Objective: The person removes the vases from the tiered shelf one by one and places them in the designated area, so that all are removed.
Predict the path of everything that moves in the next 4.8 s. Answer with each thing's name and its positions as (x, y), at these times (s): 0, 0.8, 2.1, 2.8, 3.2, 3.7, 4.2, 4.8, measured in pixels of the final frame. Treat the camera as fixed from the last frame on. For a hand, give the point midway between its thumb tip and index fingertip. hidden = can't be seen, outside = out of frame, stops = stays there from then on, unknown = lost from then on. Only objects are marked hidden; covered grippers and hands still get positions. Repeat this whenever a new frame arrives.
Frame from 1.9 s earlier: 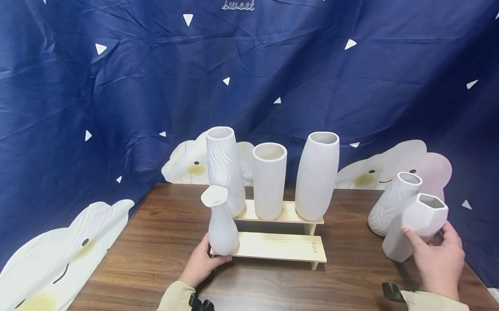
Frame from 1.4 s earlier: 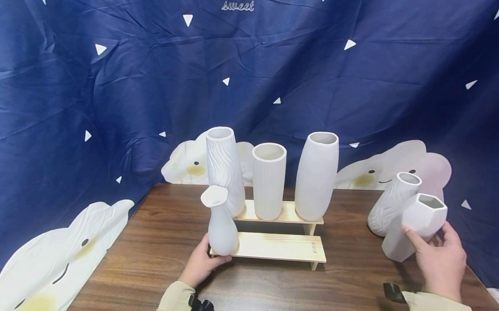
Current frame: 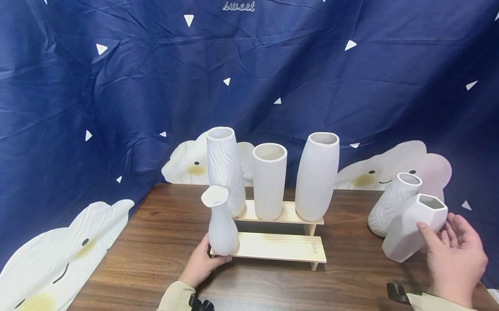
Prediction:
right hand: (442, 219) (443, 213) (396, 209) (378, 209) (369, 210) (356, 210) (339, 214) (326, 216)

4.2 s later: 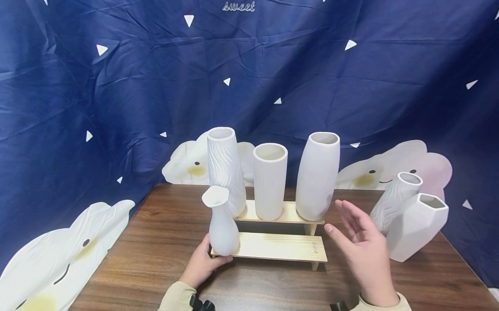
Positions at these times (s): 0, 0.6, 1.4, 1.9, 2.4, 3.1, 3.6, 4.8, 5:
right hand: (339, 213) (327, 216) (303, 225) (281, 230) (263, 236) (248, 241) (239, 242) (230, 234) (229, 234)

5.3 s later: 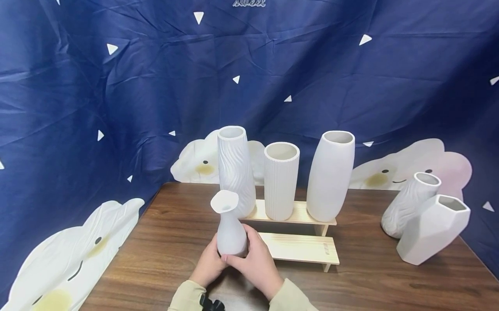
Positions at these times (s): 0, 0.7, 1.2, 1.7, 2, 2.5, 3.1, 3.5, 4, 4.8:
white bulbous vase with flared rim: (230, 227) (230, 234) (234, 239) (238, 243) (240, 246) (246, 247) (254, 253) (258, 255) (263, 256) (271, 257)
right hand: (237, 239) (237, 245) (239, 251) (242, 256) (245, 258) (251, 259) (258, 264) (263, 265) (267, 266) (275, 267)

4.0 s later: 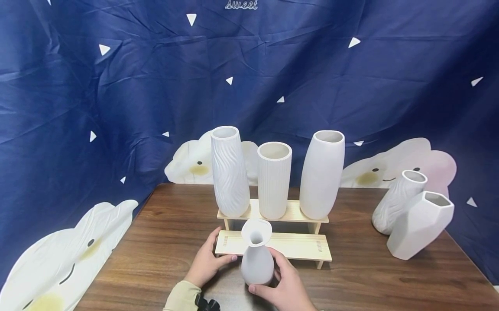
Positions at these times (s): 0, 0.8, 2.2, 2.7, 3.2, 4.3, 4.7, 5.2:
white bulbous vase with flared rim: (257, 255) (265, 256) (282, 259) (287, 260) (292, 263) (306, 265) (311, 266) (315, 265)
right hand: (261, 264) (269, 265) (284, 269) (288, 270) (294, 273) (308, 274) (313, 275) (318, 276)

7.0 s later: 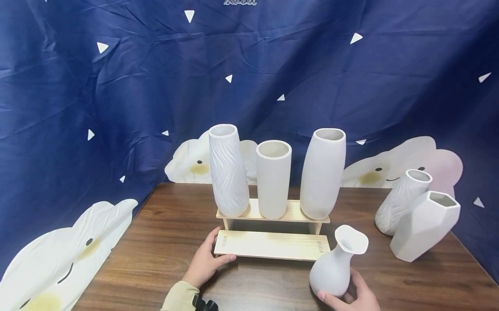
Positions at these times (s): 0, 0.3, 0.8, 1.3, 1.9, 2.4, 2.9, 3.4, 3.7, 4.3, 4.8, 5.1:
white bulbous vase with flared rim: (334, 264) (344, 265) (350, 265) (359, 265) (365, 265) (375, 264) (382, 263) (396, 263) (402, 263) (408, 262) (417, 263) (424, 262)
right hand: (338, 277) (346, 278) (352, 278) (359, 278) (365, 277) (373, 274) (378, 273) (388, 274) (394, 274) (401, 274) (407, 273) (415, 273)

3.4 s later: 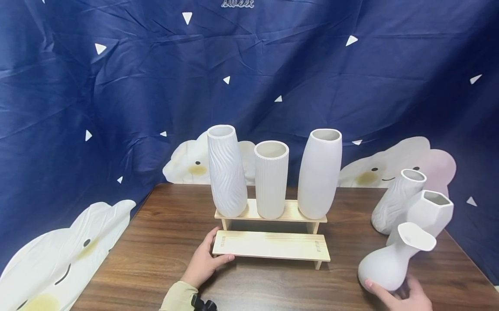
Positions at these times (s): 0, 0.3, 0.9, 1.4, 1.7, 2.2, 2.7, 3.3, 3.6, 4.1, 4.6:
white bulbous vase with flared rim: (391, 261) (397, 261) (403, 260) (412, 260) (419, 260) (424, 260) stops
right hand: (384, 272) (389, 272) (396, 272) (403, 271) (410, 271) (415, 270) (416, 269) (433, 269) (457, 282) unknown

